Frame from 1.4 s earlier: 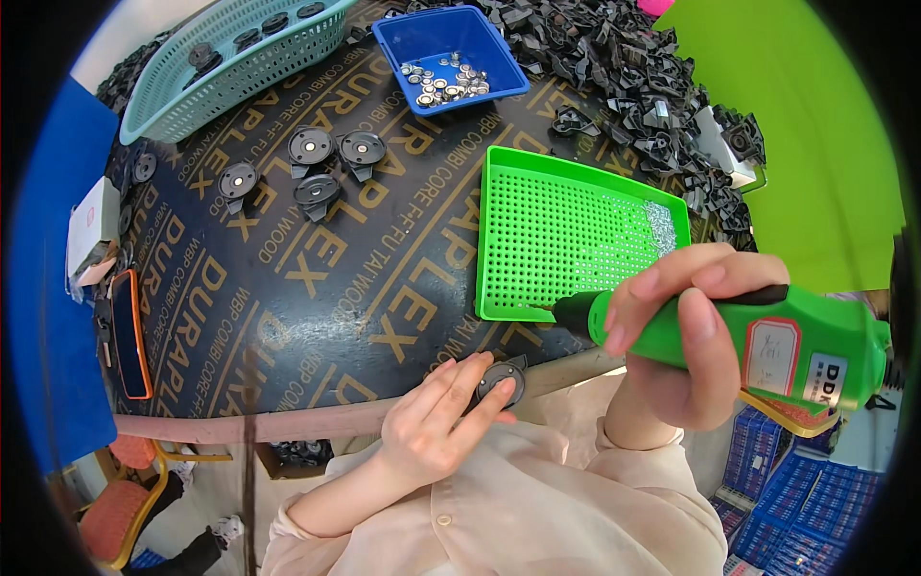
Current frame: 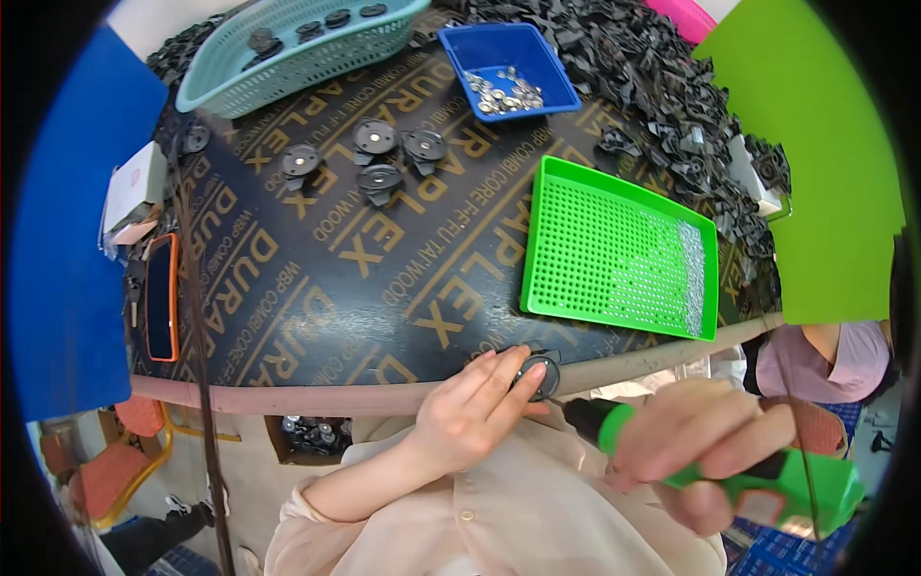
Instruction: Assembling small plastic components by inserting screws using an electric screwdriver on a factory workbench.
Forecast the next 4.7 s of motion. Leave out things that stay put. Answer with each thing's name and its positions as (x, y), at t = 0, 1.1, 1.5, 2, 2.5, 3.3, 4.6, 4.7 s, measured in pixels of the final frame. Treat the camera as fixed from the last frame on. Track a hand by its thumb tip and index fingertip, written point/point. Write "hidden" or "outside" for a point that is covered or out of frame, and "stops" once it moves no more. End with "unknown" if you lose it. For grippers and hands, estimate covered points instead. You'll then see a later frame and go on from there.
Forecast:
green electric screwdriver: (719, 464) (777, 329) (776, 335) (756, 421) (746, 424) (773, 335) (780, 346) (777, 336)
round black plastic component: (378, 180) (531, 369) (546, 377) (554, 377) stops
left hand: (533, 404)/(533, 364) (495, 385)/(510, 368) (531, 411)/(547, 383) (543, 406)/(556, 379) (548, 404)/(558, 378) (545, 403)/(553, 378) (538, 403)/(554, 377) (537, 402)/(554, 376)
right hand: (678, 502)/(723, 461) (772, 300)/(781, 281) (769, 304)/(771, 276) (765, 445)/(792, 402) (712, 436)/(744, 401) (768, 303)/(779, 280) (810, 339)/(812, 305) (803, 324)/(806, 292)

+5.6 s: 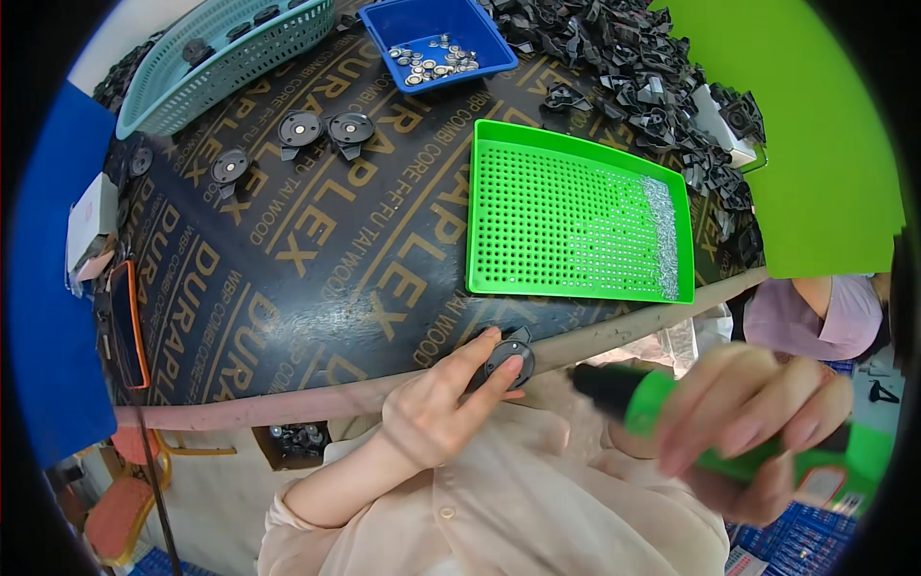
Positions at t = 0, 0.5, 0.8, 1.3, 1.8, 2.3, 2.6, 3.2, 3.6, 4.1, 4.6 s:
green electric screwdriver: (741, 435) (693, 459) (733, 441) (790, 354) (765, 270) (765, 287) (749, 402) (747, 406) (758, 251) (753, 249) (734, 441)
round black plastic component: (511, 361) (514, 359) (475, 382) hidden hidden hidden hidden hidden hidden hidden hidden
round black plastic component: (230, 166) (230, 166) (230, 166) (230, 166) (360, 317) (519, 365) stops
left hand: (504, 382)/(508, 358) (514, 385)/(508, 362) (475, 418)/(477, 382) (224, 234)/(215, 176) (344, 337)/(369, 299) (504, 390)/(529, 358) (514, 386)/(525, 359) (508, 377)/(518, 356) stops
right hand: (760, 485)/(798, 430) (619, 491)/(690, 446) (743, 503)/(823, 422) (829, 347)/(846, 294) (761, 235)/(754, 204) (769, 248)/(769, 213) (768, 439)/(795, 384) (745, 433)/(774, 385) (754, 211)/(750, 175) (745, 203)/(736, 166) (727, 464)/(761, 426)

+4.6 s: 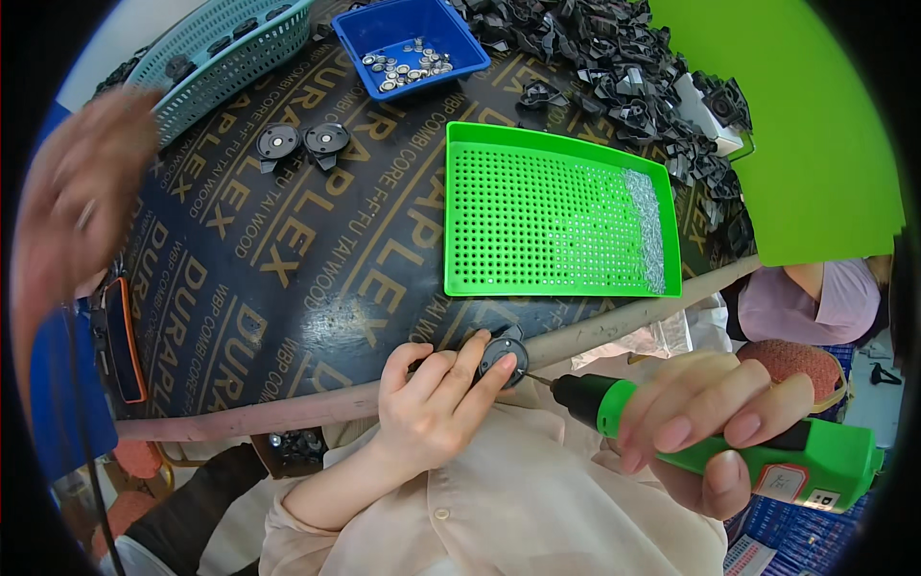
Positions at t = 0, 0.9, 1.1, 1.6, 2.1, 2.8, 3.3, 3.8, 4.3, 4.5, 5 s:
green electric screwdriver: (717, 441) (718, 455) (784, 315) (741, 223) (736, 221) (728, 421) (695, 440) (774, 385) (773, 271) (757, 247) (744, 234)
round black plastic component: (327, 140) (327, 140) (327, 140) (327, 140) (327, 140) (327, 140) (327, 140) (327, 140) (323, 140) (423, 318) (460, 360)
left hand: (494, 378)/(502, 354) (494, 380)/(503, 359) (481, 377)/(500, 360) (484, 379)/(503, 360) (489, 380)/(503, 359) (497, 376)/(501, 359) (494, 381)/(498, 361) (264, 470)/(233, 432) (325, 178)/(340, 148) (402, 355)/(434, 327) (454, 383)/(474, 374)
right hand: (709, 465)/(746, 424) (664, 481)/(719, 447) (826, 305)/(823, 260) (722, 175)/(715, 144) (715, 172)/(709, 148) (746, 469)/(785, 406) (601, 478)/(664, 427) (808, 406)/(824, 355) (790, 238)/(789, 197) (748, 203)/(748, 176) (732, 190)/(723, 169)

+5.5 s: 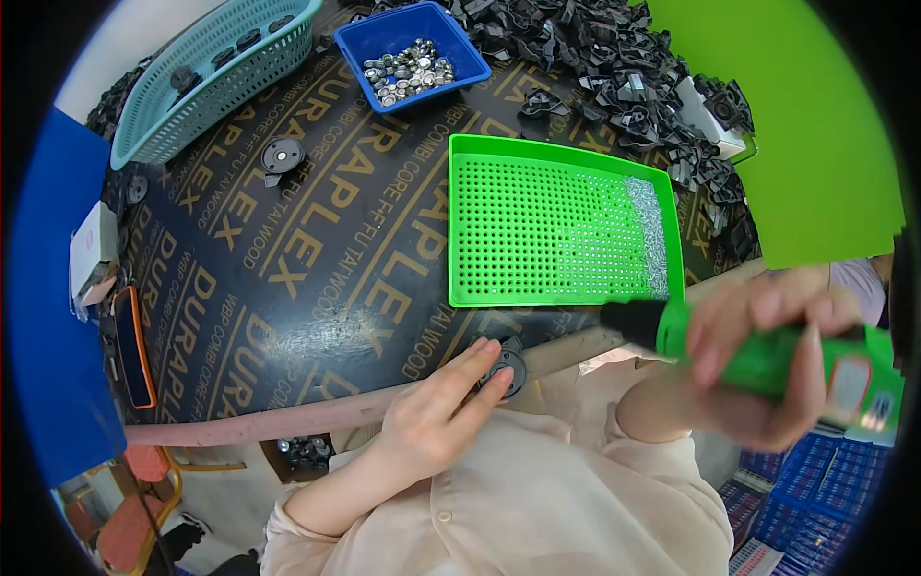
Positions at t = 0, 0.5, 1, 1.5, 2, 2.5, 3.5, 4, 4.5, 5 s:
green electric screwdriver: (755, 357) (704, 422) (745, 272) (729, 264) (729, 247) (760, 361) (700, 453) (741, 269) (739, 275) (716, 453)
right hand: (813, 357)/(817, 303) (661, 450)/(697, 391) (746, 229)/(745, 198) (738, 222)/(734, 199) (738, 206)/(733, 181) (823, 365)/(826, 311) (622, 474)/(676, 437) (724, 225)/(733, 201) (718, 227)/(716, 204) (703, 494)/(745, 447)

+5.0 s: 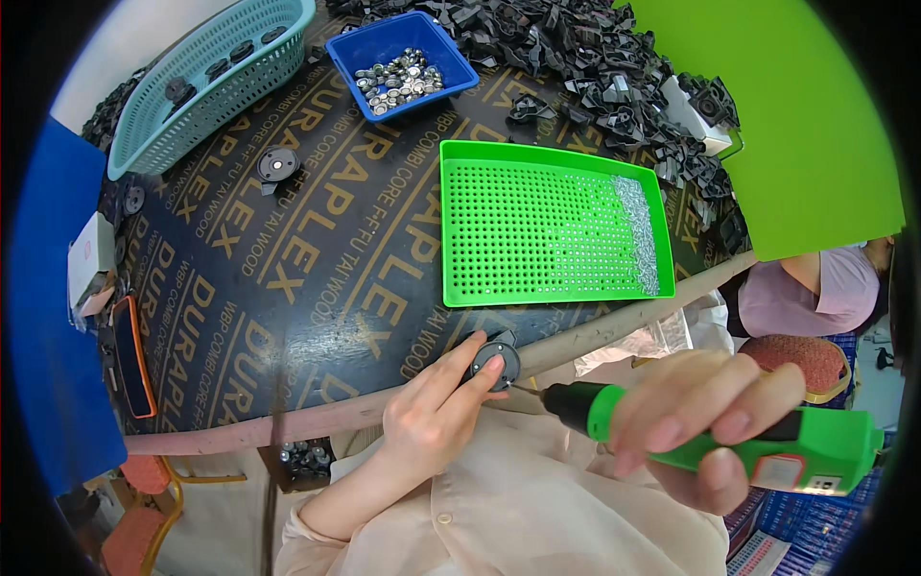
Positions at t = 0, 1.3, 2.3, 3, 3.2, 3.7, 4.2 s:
green electric screwdriver: (712, 435) (770, 370) (737, 265) (767, 313) (749, 386) (708, 404) (761, 290)
round black plastic component: (278, 164) (278, 164) (472, 365) (487, 371) stops
left hand: (484, 388)/(494, 360) (213, 278)/(196, 245) (470, 374)/(461, 330) (482, 403)/(485, 368) (479, 397)/(480, 370) stops
right hand: (702, 476)/(740, 428) (794, 367)/(806, 325) (713, 225)/(711, 200) (785, 285)/(782, 246) (783, 405)/(795, 355) (654, 423)/(699, 372) (785, 274)/(794, 228)

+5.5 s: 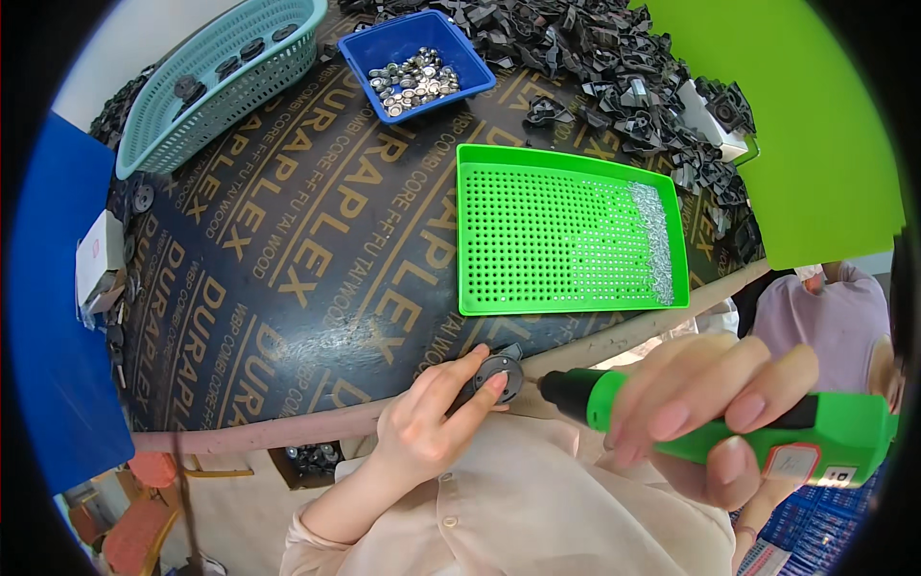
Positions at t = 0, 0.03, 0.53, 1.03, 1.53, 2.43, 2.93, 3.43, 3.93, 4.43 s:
green electric screwdriver: (717, 423) (713, 426) (692, 461) (749, 281) (705, 277) (693, 476) (768, 423) (782, 315) (795, 220) (795, 220)
round black plastic component: (499, 377) (498, 378) (501, 376) (500, 377) (497, 378) (498, 375) (425, 446) hidden hidden hidden
left hand: (488, 401)/(491, 378) (489, 400)/(491, 379) (496, 400)/(497, 377) (494, 396)/(499, 378) (483, 400)/(495, 375) (480, 398)/(495, 372) (427, 477)/(426, 438) (317, 511)/(277, 454) (253, 480)/(217, 421) (146, 131)/(129, 117)
right hand: (711, 461)/(745, 402) (705, 466)/(738, 407) (598, 498)/(662, 445) (765, 244)/(761, 199) (651, 246)/(658, 209) (633, 511)/(680, 461) (768, 501)/(811, 387) (775, 299)/(803, 250) (775, 274)/(825, 291) (748, 269)/(761, 267)

